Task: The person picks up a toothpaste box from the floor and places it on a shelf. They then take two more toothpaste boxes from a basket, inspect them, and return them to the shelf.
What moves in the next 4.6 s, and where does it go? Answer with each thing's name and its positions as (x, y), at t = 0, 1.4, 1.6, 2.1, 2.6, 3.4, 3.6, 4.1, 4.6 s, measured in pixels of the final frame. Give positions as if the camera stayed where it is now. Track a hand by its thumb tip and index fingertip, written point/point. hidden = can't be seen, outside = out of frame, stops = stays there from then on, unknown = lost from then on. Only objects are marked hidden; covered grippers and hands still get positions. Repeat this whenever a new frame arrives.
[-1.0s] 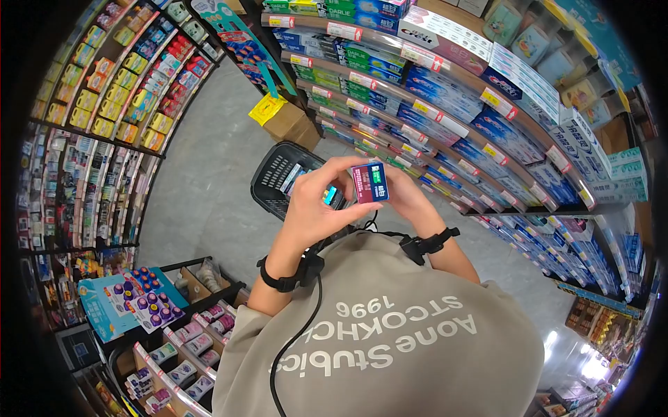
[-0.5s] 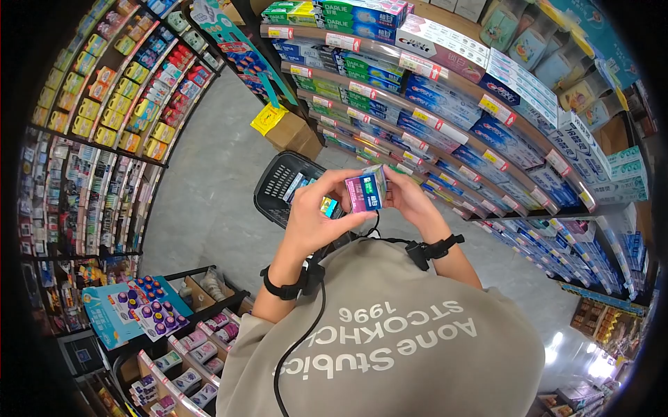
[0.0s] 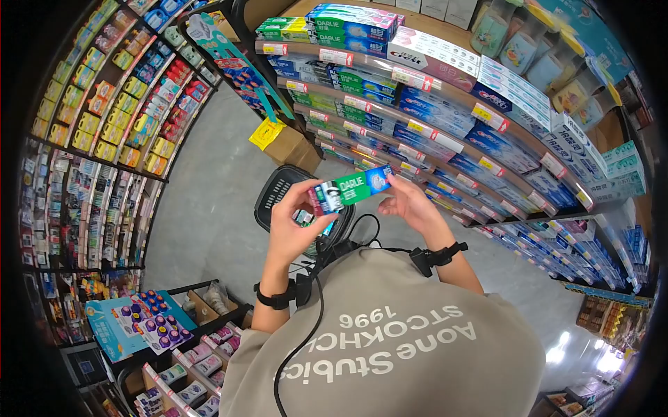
green and blue Darlie toothpaste box: (354, 189) (334, 215) (336, 215) (335, 210) (333, 197) (274, 132) (277, 98) (317, 41) (333, 28)
left hand: (334, 218)/(321, 183) (322, 234)/(321, 206) (324, 236)/(322, 207) (320, 238)/(319, 212) (302, 221)/(295, 205) (242, 141)/(242, 121) (249, 101)/(252, 82) (291, 45)/(287, 27) (305, 33)/(302, 22)
right hand: (392, 176)/(381, 181) (340, 238)/(340, 202) (342, 236)/(343, 202) (346, 225)/(347, 191) (365, 196)/(363, 163) (311, 150)/(322, 121) (313, 117)/(329, 89) (348, 56)/(375, 36) (353, 50)/(387, 26)

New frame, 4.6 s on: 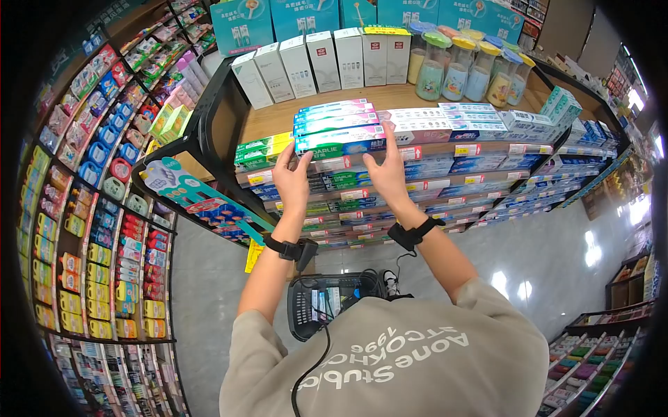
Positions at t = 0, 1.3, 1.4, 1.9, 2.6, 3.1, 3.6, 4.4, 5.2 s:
left hand: (309, 153)/(294, 141) (319, 150)/(309, 106) (320, 148)/(313, 103) (321, 149)/(319, 106) (319, 148)/(318, 105) (313, 153)/(318, 106) (303, 122)/(297, 102) (281, 106)/(299, 112) (297, 103)/(299, 106)
right hand: (367, 155)/(385, 122) (357, 145)/(358, 102) (357, 145)/(354, 100) (357, 143)/(349, 105) (355, 141)/(347, 103) (358, 145)/(347, 104) (363, 134)/(359, 93) (372, 99)/(375, 90) (362, 89)/(361, 90)

